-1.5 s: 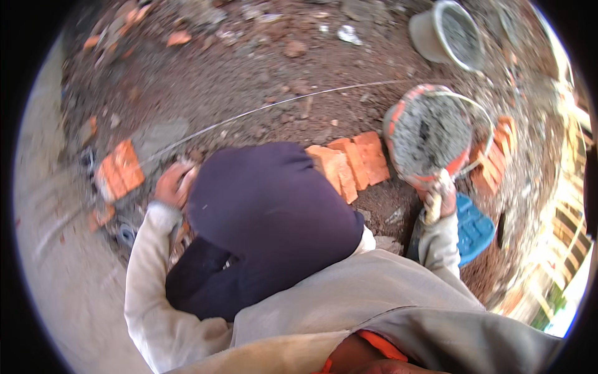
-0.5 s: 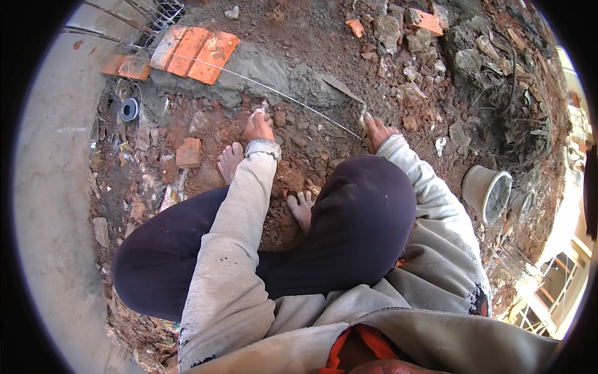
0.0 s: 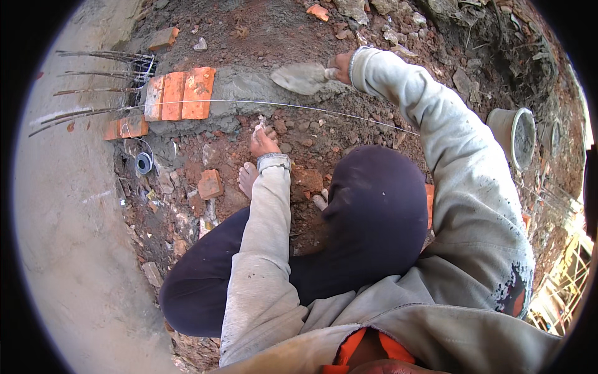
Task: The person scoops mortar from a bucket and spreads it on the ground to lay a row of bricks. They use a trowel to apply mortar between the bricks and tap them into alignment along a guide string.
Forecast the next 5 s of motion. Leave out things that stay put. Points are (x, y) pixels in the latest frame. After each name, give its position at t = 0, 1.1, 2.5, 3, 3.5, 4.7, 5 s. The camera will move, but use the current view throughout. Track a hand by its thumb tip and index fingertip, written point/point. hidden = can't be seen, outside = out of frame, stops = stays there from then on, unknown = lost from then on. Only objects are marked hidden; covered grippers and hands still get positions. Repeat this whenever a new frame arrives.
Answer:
steel trowel with wooden handle: (304, 78) (461, 228) (406, 145) (310, 127) (304, 92) (310, 106) (473, 126)
left hand: (256, 126)/(261, 125) (230, 120)/(234, 122) (238, 144)/(238, 140) (249, 136)/(257, 126) (274, 123)/(269, 122) (255, 126)/(253, 124) (289, 115)/(269, 105)
right hand: (329, 76)/(336, 71) (458, 250)/(460, 246) (444, 191)/(438, 175) (354, 120)/(343, 135) (343, 82)/(345, 78) (340, 84)/(343, 82) (492, 183)/(496, 163)

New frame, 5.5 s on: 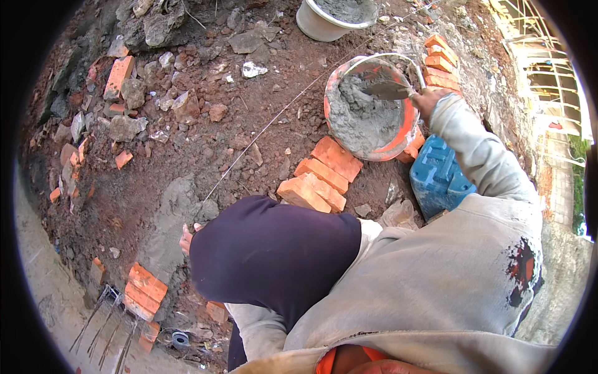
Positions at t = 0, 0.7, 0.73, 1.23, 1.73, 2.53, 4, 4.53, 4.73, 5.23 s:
steel trowel with wooden handle: (388, 91) (361, 114) (360, 109) (382, 100) (206, 151) (220, 155) (365, 120) (354, 111) (279, 164) (272, 178)
left hand: (192, 224)/(180, 225) (182, 229)/(171, 231) (181, 230)/(171, 232) (189, 244)/(182, 247) (203, 228)/(198, 229) (195, 246)/(191, 246) (210, 220)/(196, 206) (189, 240)/(180, 242) (191, 254)/(183, 257) (193, 268)/(187, 271)
right hand: (422, 101)/(421, 98) (372, 128)/(367, 128) (372, 127)/(367, 129) (414, 132)/(405, 126) (251, 131)/(233, 126) (239, 131)/(241, 123) (376, 120)/(373, 122) (389, 137)/(381, 124) (322, 155)/(313, 144) (279, 155)/(283, 161)

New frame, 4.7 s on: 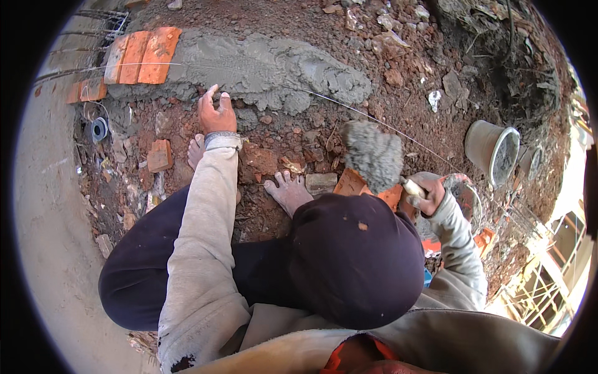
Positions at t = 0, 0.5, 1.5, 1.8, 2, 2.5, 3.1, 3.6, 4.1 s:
steel trowel with wooden handle: (377, 159) (358, 156) (384, 107) (385, 86) (361, 83) (301, 68) (364, 98) (331, 114) (284, 104)
left hand: (224, 94)/(216, 86) (205, 103)/(196, 97) (224, 76)/(226, 81) (209, 77)/(223, 86) (201, 88)/(213, 94) (181, 108)/(190, 106) (169, 104)/(180, 102) (155, 58)/(153, 52) (123, 127)/(123, 110)
right hand: (409, 199)/(407, 184) (390, 157)/(380, 161) (422, 144)/(426, 142) (422, 118)/(425, 110) (404, 93)/(407, 78) (331, 53)/(346, 50) (399, 95)/(410, 89) (364, 153)/(363, 148) (283, 137)/(291, 137)

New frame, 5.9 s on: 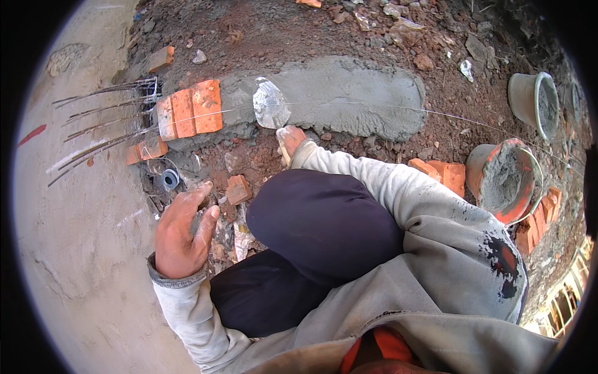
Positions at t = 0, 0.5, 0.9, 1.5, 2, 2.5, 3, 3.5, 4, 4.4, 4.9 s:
steel trowel with wooden handle: (271, 106) (318, 106) (245, 110) (248, 111) (249, 101) (307, 106) (257, 83) (255, 83) (295, 94) (373, 90) (257, 89)
left hand: (213, 211)/(206, 188) (209, 225)/(200, 199) (206, 239)/(192, 210) (201, 242)/(187, 211) (206, 248)/(192, 217) (206, 248)/(191, 217) (187, 254)/(171, 226) (189, 279)/(169, 248) (190, 284)/(168, 253) (190, 285)/(170, 256) (192, 257)/(173, 218)
right hand: (278, 137)/(281, 135) (329, 134)/(336, 137) (262, 124)/(270, 130) (263, 129)/(273, 123) (260, 119)/(271, 118) (323, 128)/(332, 131) (280, 86)/(293, 87) (264, 85)/(276, 79) (309, 81)/(317, 62) (390, 75)/(397, 59) (275, 114)/(284, 105)

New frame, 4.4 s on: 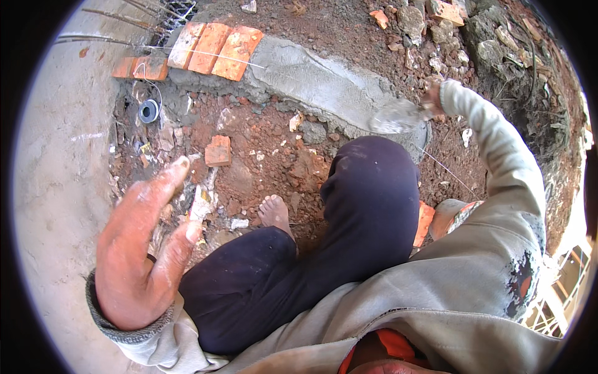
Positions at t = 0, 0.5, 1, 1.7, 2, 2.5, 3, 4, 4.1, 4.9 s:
steel trowel with wooden handle: (397, 119) (299, 63) (379, 113) (454, 146) (432, 170) (454, 61) outside (293, 4) (293, 4) outside
red clay brick: (411, 203) (411, 203) (411, 203) (411, 203) (404, 210) (380, 123) (287, 39) (268, 59) (269, 60) (265, 63)
left hand: (183, 232)/(173, 177) (221, 187)/(221, 122) (229, 179)/(222, 118) (211, 157)/(210, 140) (240, 150)/(244, 136) (313, 142)/(313, 132) (254, 82)/(256, 77) (260, 81)/(245, 86) (263, 81)/(249, 84) (272, 88)/(241, 76)
right hand: (419, 115)/(429, 106) (302, 94)/(312, 91) (370, 146)/(378, 146) (429, 188)/(440, 185) (410, 206)/(423, 205) (417, 113)/(423, 104) (310, 18)/(313, 16) (285, 39)/(289, 36) (286, 39)/(291, 37) (307, 39)/(322, 27)

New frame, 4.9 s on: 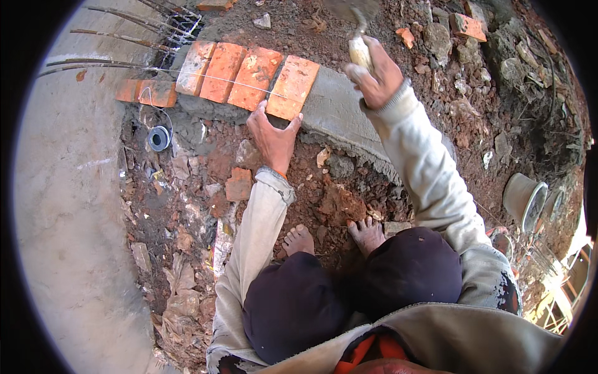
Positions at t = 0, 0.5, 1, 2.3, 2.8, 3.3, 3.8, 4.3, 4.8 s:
steel trowel with wooden handle: (353, 14) (369, 90) (312, 76) (301, 77) (487, 213) (414, 220) (522, 131) (402, 16) (369, 31)
red clay brick: (436, 258) (436, 258) (436, 258) (436, 258) (436, 258) (441, 222) (443, 179) (358, 71) (335, 94)
left hand: (300, 116)/(266, 102) (297, 115)/(274, 100) (296, 117)/(276, 101) (293, 117)/(272, 99) (313, 155)/(322, 138) (383, 225)/(382, 217) (420, 200)/(410, 179) (327, 104)/(328, 109) (321, 115)/(320, 106)
right hand: (344, 67)/(358, 51) (376, 150)/(385, 131) (340, 151)/(344, 111) (343, 150)/(345, 113) (458, 254)/(468, 250) (419, 251)/(431, 245) (469, 164)/(476, 152) (374, 58)/(378, 46) (347, 77)/(352, 67)

